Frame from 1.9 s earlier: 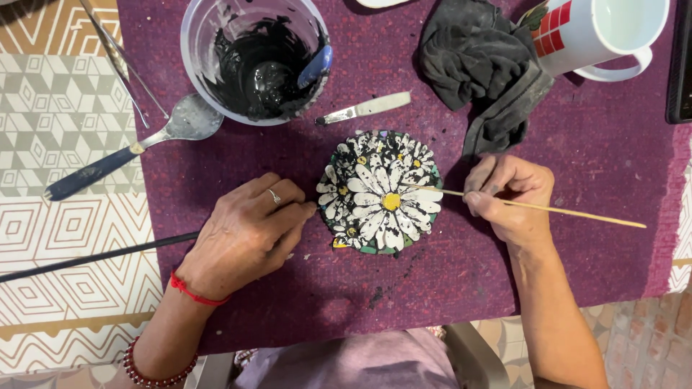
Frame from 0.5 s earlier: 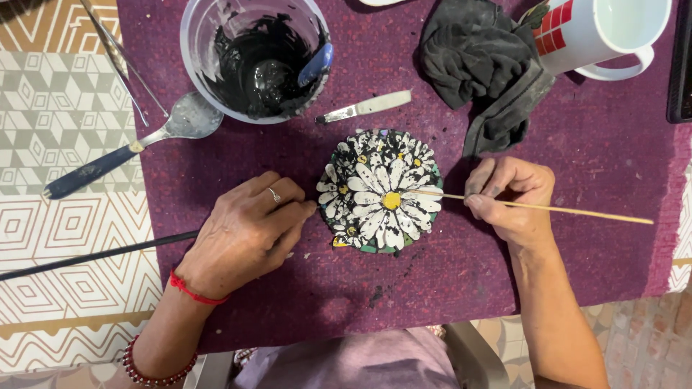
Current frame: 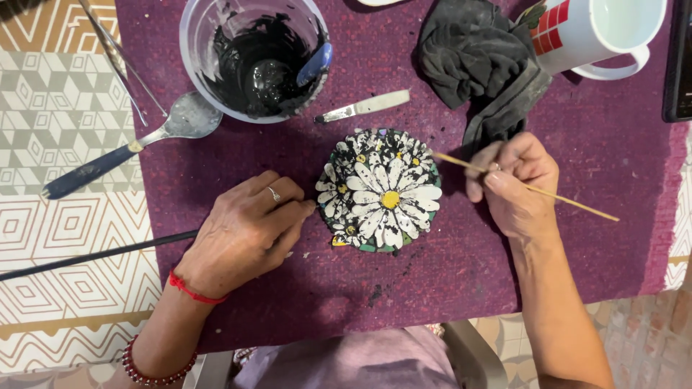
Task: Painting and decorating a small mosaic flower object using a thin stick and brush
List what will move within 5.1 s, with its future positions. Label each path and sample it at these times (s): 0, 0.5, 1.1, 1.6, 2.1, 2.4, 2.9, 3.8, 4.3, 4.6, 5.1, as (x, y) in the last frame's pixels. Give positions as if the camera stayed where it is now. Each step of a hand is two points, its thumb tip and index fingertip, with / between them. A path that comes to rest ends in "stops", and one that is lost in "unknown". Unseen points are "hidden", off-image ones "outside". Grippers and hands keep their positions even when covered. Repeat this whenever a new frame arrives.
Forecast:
thin wooden skewer: (527, 186) (539, 101) (512, 103) (500, 77) (505, 78) (501, 78) (501, 78) (502, 78) (509, 84) (502, 89) (500, 90)
right hand: (483, 176)/(503, 176) (468, 136)/(457, 140) (431, 157)/(457, 108) (439, 142)/(444, 126) (444, 137)/(450, 122) (438, 146)/(443, 132) (438, 143)/(442, 129) (439, 143)/(442, 131) (444, 147)/(451, 136) (438, 150)/(451, 142) (435, 155)/(447, 146)

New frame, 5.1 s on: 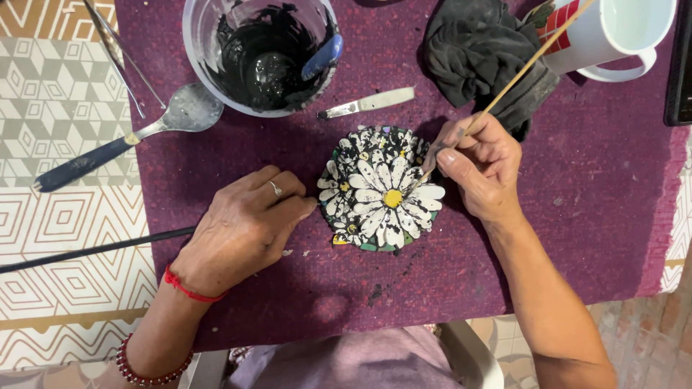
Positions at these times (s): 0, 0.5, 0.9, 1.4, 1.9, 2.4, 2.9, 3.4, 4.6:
thin wooden skewer: (508, 89) (520, 99) (518, 99) (512, 135) (482, 310) (476, 306) stops
right hand: (440, 153)/(453, 144) (430, 168)/(448, 159) (430, 170)/(446, 161) (436, 176)/(451, 172) (420, 246)/(448, 266) (419, 238)/(444, 265) (418, 239)/(441, 264) (420, 238)/(445, 266) (420, 246)/(444, 270)

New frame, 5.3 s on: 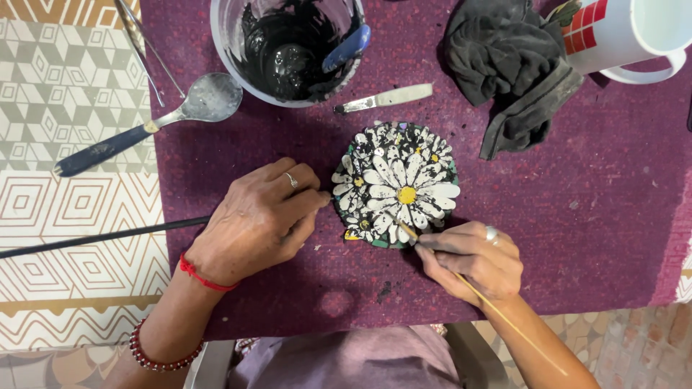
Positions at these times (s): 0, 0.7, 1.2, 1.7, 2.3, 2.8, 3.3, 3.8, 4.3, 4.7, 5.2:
thin wooden skewer: (483, 298) (459, 303) (458, 304) (457, 313) (450, 300) (453, 313) (457, 308) (467, 306) (465, 307) (540, 214) (565, 232)
right hand: (414, 245)/(441, 266) (403, 238)/(428, 257) (415, 239)/(434, 266) (412, 253)/(436, 279) (413, 235)/(435, 264) (407, 250)/(431, 275) (406, 244)/(433, 265) (410, 242)/(437, 263) (418, 240)/(434, 262) (449, 186)/(478, 198) (481, 184)/(509, 203)

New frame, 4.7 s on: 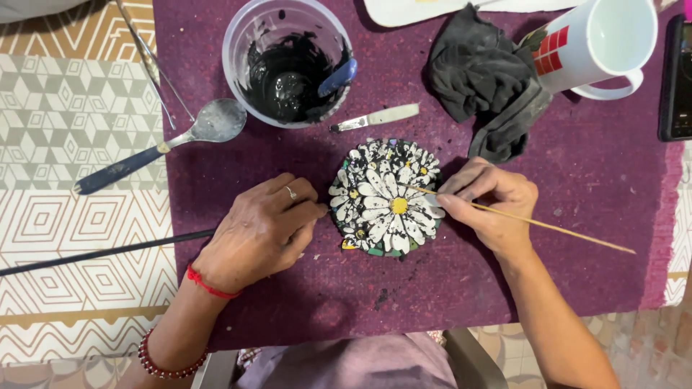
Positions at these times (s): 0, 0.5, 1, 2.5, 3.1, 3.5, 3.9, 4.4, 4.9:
thin wooden skewer: (522, 219) (546, 235) (552, 243) (508, 159) (498, 164) (522, 161) (519, 162) (509, 165) (511, 162)
right hand: (438, 196)/(465, 206) (467, 193)/(494, 210) (475, 192)/(501, 210) (421, 186)/(453, 178) (416, 189)/(444, 182) (417, 187)/(452, 186) (419, 187)/(451, 186) (415, 198)/(437, 193) (416, 195)/(444, 190)

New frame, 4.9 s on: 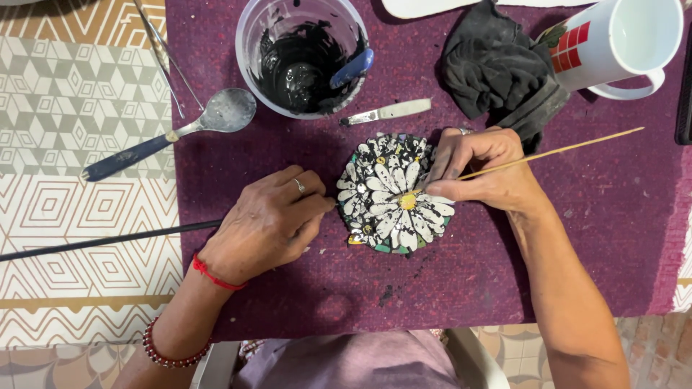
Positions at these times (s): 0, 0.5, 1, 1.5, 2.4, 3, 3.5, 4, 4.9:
thin wooden skewer: (527, 159) (524, 160) (582, 213) (545, 239) (491, 271) (441, 301) stops
beige EKOS bag: hidden hidden outside outside outside outside outside (10, 153) outside
left hand: (320, 205)/(330, 206) (321, 205)/(330, 207) (329, 207)/(323, 217) (328, 207)/(327, 212) (180, 194)/(205, 170) outside unknown
right hand: (426, 190)/(455, 186) (423, 189)/(453, 184) (487, 151)/(498, 147) (506, 188)/(481, 171) (333, 196)/(304, 186) (116, 160)/(124, 164) (29, 133)/(8, 117) (186, 198)/(145, 201) outside

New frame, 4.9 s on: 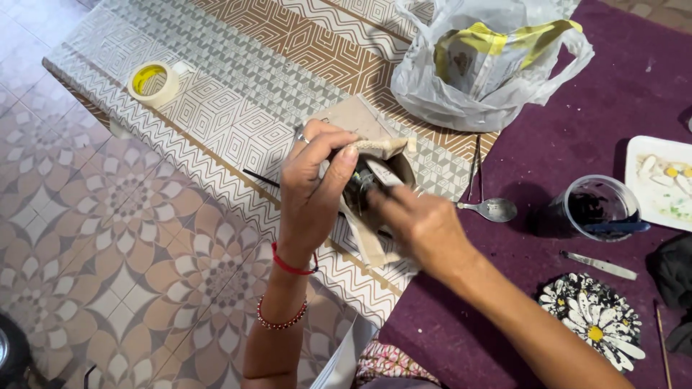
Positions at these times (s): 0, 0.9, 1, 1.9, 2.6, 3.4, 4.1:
beige EKOS bag: (362, 168) (351, 162) (354, 157) (375, 170) (360, 151) (380, 174) (342, 163)
bunch of craft tools: (368, 184) (359, 167) (360, 160) hidden (359, 156) hidden hidden
left hand: (351, 147)/(360, 143) (308, 96)/(324, 86) (310, 94)/(320, 82) (378, 152)/(375, 145) (341, 115)/(332, 110) (425, 235)/(432, 202) (432, 229)/(447, 230)
right hand: (384, 208)/(377, 199) (396, 199)/(392, 192) (396, 191)/(387, 180) (404, 172)/(422, 150) (426, 174)/(435, 167) (407, 228)/(396, 212) (433, 219)/(436, 216)

